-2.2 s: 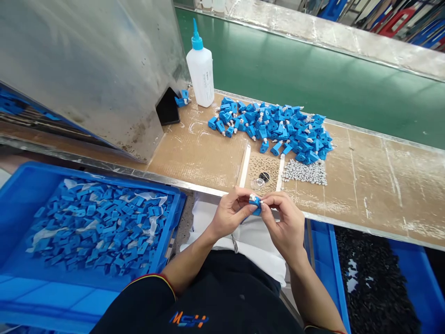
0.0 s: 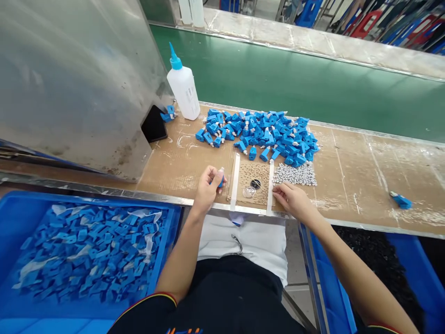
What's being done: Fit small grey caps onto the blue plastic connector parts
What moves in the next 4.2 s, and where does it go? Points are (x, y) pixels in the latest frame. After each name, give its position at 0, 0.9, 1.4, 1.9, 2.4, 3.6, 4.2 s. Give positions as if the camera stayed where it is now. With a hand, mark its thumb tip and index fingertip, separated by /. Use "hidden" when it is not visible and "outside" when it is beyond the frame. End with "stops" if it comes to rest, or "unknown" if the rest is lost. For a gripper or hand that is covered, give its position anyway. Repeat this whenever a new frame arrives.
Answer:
blue plastic connector: (220, 182) (214, 179) (211, 178) (212, 179) (212, 179) (208, 181) (216, 186)
left hand: (224, 169)/(216, 176) (215, 177)/(211, 177) (214, 178)/(206, 167) (216, 178)/(213, 168) (217, 179)/(214, 169) (216, 178)/(215, 170) (221, 183)/(222, 173)
right hand: (274, 192)/(273, 195) (276, 196)/(279, 201) (276, 196)/(277, 201) (278, 196)/(277, 200) (277, 196)/(278, 200) (255, 188)/(257, 192) (266, 196)/(268, 201)

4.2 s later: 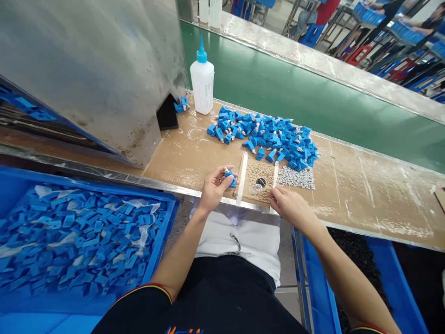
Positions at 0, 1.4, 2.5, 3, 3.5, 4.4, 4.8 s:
blue plastic connector: (230, 178) (255, 207) (355, 205) (376, 210) stops
blue plastic connector: hidden hidden hidden (219, 131) (236, 188) stops
left hand: (233, 176)/(233, 168) (263, 210)/(263, 204) (223, 139)/(231, 140) (223, 133)/(226, 130) (237, 184)/(239, 181) (240, 184)/(242, 181) (240, 184)/(243, 181)
right hand: (271, 194)/(271, 200) (268, 208)/(265, 213) (352, 198)/(356, 210) (296, 190)/(291, 191) (283, 186)/(281, 190) (279, 194)/(278, 200) (279, 196)/(278, 200)

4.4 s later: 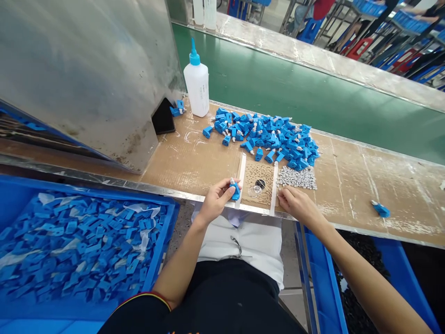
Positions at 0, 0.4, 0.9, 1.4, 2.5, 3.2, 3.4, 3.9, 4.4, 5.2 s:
blue plastic connector: (235, 190) (235, 191) (235, 192) (232, 192) (252, 210) (256, 207) (260, 205) (327, 198) (391, 210) hidden
blue plastic connector: (248, 147) (248, 147) (248, 147) (248, 147) (248, 147) (248, 147) (248, 147) (248, 147) (246, 150) (231, 184)
left hand: (237, 187)/(240, 183) (238, 188)/(242, 184) (238, 188)/(242, 183) (238, 188)/(241, 182) (256, 209)/(253, 201) (258, 209)/(257, 201) (267, 207)/(265, 196) (270, 174)/(279, 168) (245, 154)/(248, 153) (234, 187)/(233, 184)
right hand: (279, 195)/(279, 201) (279, 197)/(278, 202) (279, 193)/(278, 200) (262, 190)/(264, 195) (260, 207)/(259, 211) (259, 211)/(256, 208) (263, 210)/(262, 209) (320, 197)/(332, 192) (304, 191)/(300, 191) (283, 193)/(281, 199)

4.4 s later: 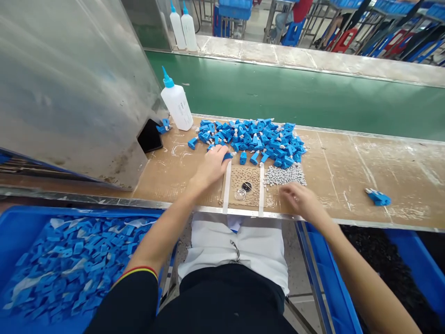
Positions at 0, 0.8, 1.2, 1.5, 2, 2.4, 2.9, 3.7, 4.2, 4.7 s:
blue plastic connector: (227, 156) (215, 191) (216, 191) (216, 192) (214, 191) (214, 191) (216, 199) (223, 207) (217, 202) (216, 202)
left hand: (227, 160)/(231, 158) (218, 193)/(218, 190) (218, 193)/(218, 190) (219, 194)/(218, 190) (217, 194)/(217, 190) (217, 194)/(217, 191) (218, 200)/(217, 195) (224, 207)/(223, 202) (220, 204)/(217, 198) (217, 202)/(216, 198)
right hand: (291, 188)/(287, 190) (270, 193)/(270, 199) (268, 195)/(268, 201) (268, 194)/(270, 200) (250, 192)/(252, 198) (246, 192)/(249, 197) (249, 194)/(252, 201) (244, 202)/(250, 209) (249, 196)/(250, 201) (248, 193)/(252, 196)

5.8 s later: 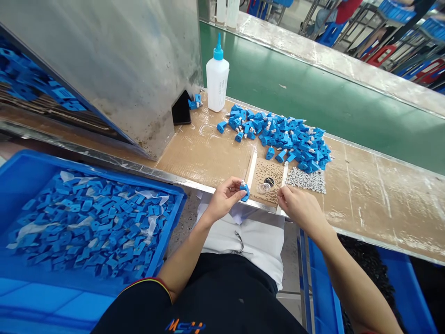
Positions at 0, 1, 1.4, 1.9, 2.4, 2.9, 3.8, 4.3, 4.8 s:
blue plastic connector: (244, 191) (263, 208) (266, 210) (266, 215) (256, 227) (353, 206) (392, 211) stops
blue plastic connector: (221, 127) (221, 127) (221, 127) (221, 127) (221, 127) (221, 127) (243, 182) (241, 186) (242, 186)
left hand: (248, 192)/(243, 188) (265, 209)/(259, 201) (270, 212)/(264, 204) (268, 218)/(269, 215) (263, 231)/(259, 216) (240, 141)/(239, 139) (251, 183)/(246, 182) stops
right hand: (279, 194)/(280, 199) (280, 208)/(279, 213) (274, 209)/(273, 214) (274, 217)/(268, 222) (259, 230)/(258, 229) (347, 203)/(348, 209) (304, 188)/(303, 191) (291, 196)/(291, 199) (289, 196)/(289, 199)

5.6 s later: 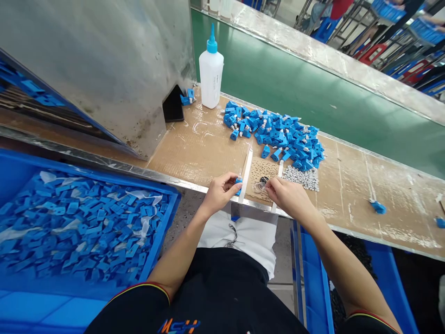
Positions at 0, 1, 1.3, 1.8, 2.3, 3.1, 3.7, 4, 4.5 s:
blue plastic connector: (238, 186) (239, 186) (238, 187) (239, 187) (257, 204) (257, 209) (268, 199) (328, 193) (391, 207)
left hand: (244, 184)/(241, 183) (243, 186)/(241, 184) (244, 186)/(241, 183) (243, 186)/(241, 184) (257, 204)/(253, 197) (259, 211)/(257, 205) (267, 200)/(266, 192) (260, 154)/(257, 152) (233, 138)/(232, 140)
right hand: (267, 187)/(267, 190) (269, 186)/(270, 190) (273, 184)/(273, 188) (270, 187)/(271, 190) (266, 202)/(264, 206) (263, 207)/(259, 212) (260, 202)/(258, 201) (319, 196)/(316, 194) (350, 194)/(347, 195)

